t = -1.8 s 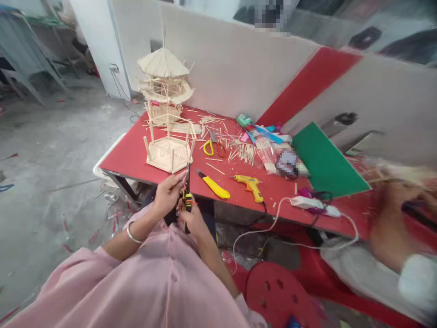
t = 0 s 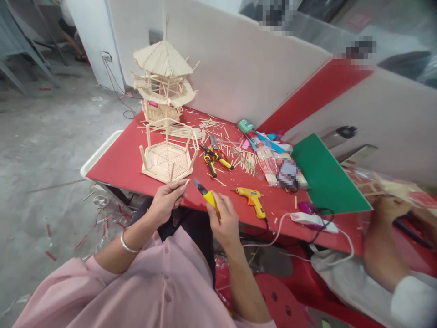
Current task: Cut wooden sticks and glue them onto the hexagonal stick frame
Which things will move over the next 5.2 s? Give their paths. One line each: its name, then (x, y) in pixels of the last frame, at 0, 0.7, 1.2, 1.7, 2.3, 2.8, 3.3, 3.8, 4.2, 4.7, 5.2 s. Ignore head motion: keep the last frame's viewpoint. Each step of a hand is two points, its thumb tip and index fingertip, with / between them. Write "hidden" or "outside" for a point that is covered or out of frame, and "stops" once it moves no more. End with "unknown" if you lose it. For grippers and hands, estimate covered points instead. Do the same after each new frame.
yellow utility knife: (208, 196) (204, 211) (201, 209) (213, 199) (210, 204) (187, 218) (188, 219) (188, 219) (213, 204) (189, 218) (213, 204)
thin wooden stick: (186, 183) (187, 195) (181, 200) (164, 204) (165, 207) (167, 205) (169, 205) (169, 205) (165, 212) (170, 209) (183, 208)
left hand: (188, 185)/(190, 183) (190, 200)/(192, 195) (187, 204)/(184, 209) (165, 208)/(168, 206) (169, 209)/(172, 206) (172, 210)/(173, 210) (173, 210)/(175, 206) (173, 212)/(172, 215) (168, 217)/(170, 213) (167, 202)/(166, 202) (172, 210)/(173, 207)
right hand: (210, 203)/(210, 189) (207, 218)/(208, 203) (205, 217)/(205, 202) (216, 205)/(216, 193) (211, 210)/(213, 198) (192, 224)/(191, 209) (192, 226)/(191, 210) (194, 226)/(193, 209) (219, 212)/(222, 201) (174, 225)/(177, 221) (198, 209)/(201, 209)

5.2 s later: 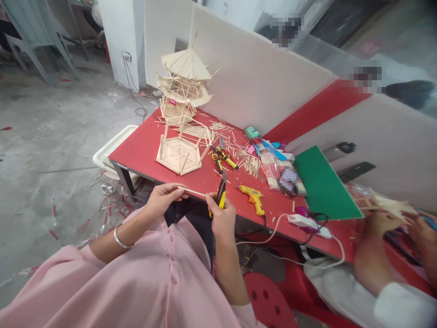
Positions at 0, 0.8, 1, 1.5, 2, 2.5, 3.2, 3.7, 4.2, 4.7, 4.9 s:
yellow utility knife: (221, 192) (225, 194) (221, 196) (202, 202) (199, 204) (196, 204) (194, 205) (224, 194) (229, 187) stops
thin wooden stick: (194, 192) (194, 193) (188, 198) (187, 190) (186, 190) (180, 192) (179, 191) (178, 192) (202, 182) (203, 176) (202, 170)
left hand: (187, 189)/(186, 189) (183, 190)/(185, 193) (180, 187)/(183, 190) (190, 192)/(191, 192) (188, 193)/(188, 197) (183, 196)/(183, 200) (182, 193)/(183, 194) (179, 193)/(181, 192) (204, 179)/(198, 189) (196, 180)/(194, 182) (189, 171)/(191, 173)
right hand: (207, 195)/(209, 197) (210, 194)/(212, 195) (205, 198)/(208, 197) (203, 206)/(202, 195) (200, 208)/(201, 195) (203, 205)/(206, 194) (194, 209)/(195, 196) (224, 194)/(228, 187) (205, 182)/(198, 185) unknown

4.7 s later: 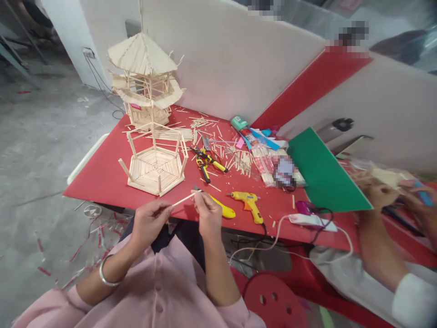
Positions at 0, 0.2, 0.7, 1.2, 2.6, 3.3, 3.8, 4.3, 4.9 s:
thin wooden stick: (183, 200) (179, 195) (180, 180) (173, 178) (172, 177) (171, 176) stops
left hand: (174, 208)/(173, 209) (163, 200)/(167, 201) (163, 187)/(164, 191) (167, 185)/(157, 181) (163, 183)/(161, 182) (162, 183)/(160, 182) (161, 184)/(159, 182) stops

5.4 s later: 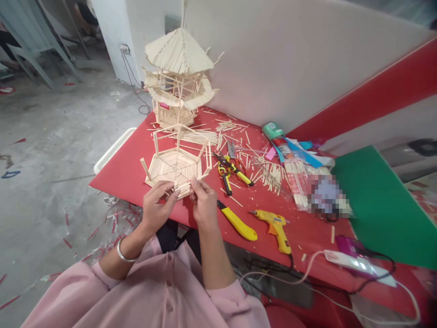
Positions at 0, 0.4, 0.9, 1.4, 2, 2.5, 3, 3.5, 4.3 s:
yellow and black pliers: (229, 169) (229, 169) (229, 169) (225, 170) (239, 166) (257, 167) (266, 183) stops
scissors with yellow and red handles: (231, 159) (231, 159) (231, 159) (231, 159) (231, 159) (231, 159) (231, 163) (241, 165) (220, 289)
thin wooden stick: (188, 183) (187, 208) (198, 235) (193, 221) (197, 209) (204, 210) (192, 211) (182, 224) (185, 249)
left hand: (176, 191)/(177, 187) (180, 214)/(186, 211) (197, 242)/(200, 235) (196, 229)/(196, 220) (200, 212)/(200, 210) (207, 212)/(207, 211) (194, 215)/(195, 211) (184, 231)/(189, 220) (196, 272)/(197, 259)
right hand: (192, 178)/(189, 186) (191, 201)/(189, 216) (234, 210)/(230, 204) (226, 166)/(232, 167) (236, 173)/(236, 165) (250, 172)/(259, 163) (225, 168)/(235, 153) (237, 164)/(248, 154) (206, 273)/(210, 247)

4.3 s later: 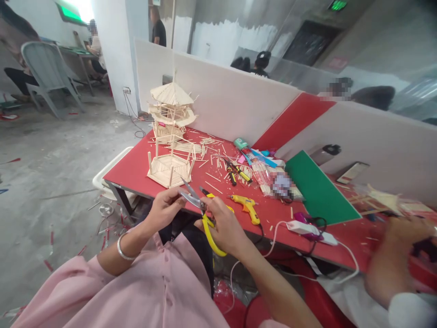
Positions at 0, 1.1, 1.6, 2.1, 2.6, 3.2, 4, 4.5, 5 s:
scissors with yellow and red handles: (203, 213) (202, 217) (214, 166) (199, 196) (202, 211) (203, 213) (206, 206) (218, 169) (219, 167)
thin wooden stick: (182, 190) (185, 196) (178, 185) (185, 180) (186, 189) (187, 191) (185, 192) (178, 193) (183, 184)
left hand: (188, 198)/(189, 200) (189, 200)/(188, 206) (180, 184)/(182, 188) (189, 180)/(188, 185) (191, 192)/(188, 196) (193, 194)/(189, 198) (190, 196)/(188, 196) (182, 183)/(181, 184) (181, 181)/(183, 183)
right hand: (196, 218)/(198, 202) (200, 217)/(196, 207) (210, 164)/(215, 165) (196, 204)/(198, 194) (197, 213)/(200, 201) (204, 215)/(203, 201) (211, 210)/(210, 196) (219, 170)/(224, 166) (188, 186)/(182, 192)

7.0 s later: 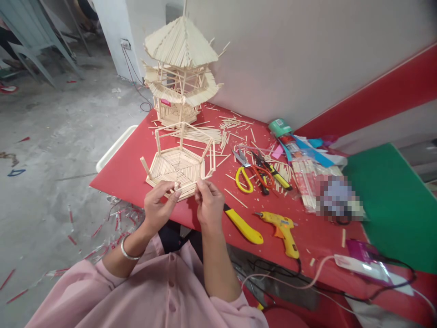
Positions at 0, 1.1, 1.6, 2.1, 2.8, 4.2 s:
yellow hot glue gun: (282, 229) (282, 229) (282, 229) (282, 229) (280, 219) (187, 179)
thin wooden stick: (190, 184) (189, 184) (185, 184) (178, 206) (178, 199) (155, 195)
hexagonal stick frame: (179, 169) (179, 169) (179, 169) (179, 169) (176, 170) (159, 166)
left hand: (179, 191)/(180, 188) (177, 191)/(178, 187) (175, 190)/(175, 186) (179, 208)/(180, 209) (180, 199)/(180, 204) (152, 191)/(163, 192)
right hand: (199, 179)/(198, 192) (198, 180)/(197, 191) (195, 180)/(194, 191) (188, 201)/(182, 211) (281, 233)/(284, 228) (179, 188)/(187, 183)

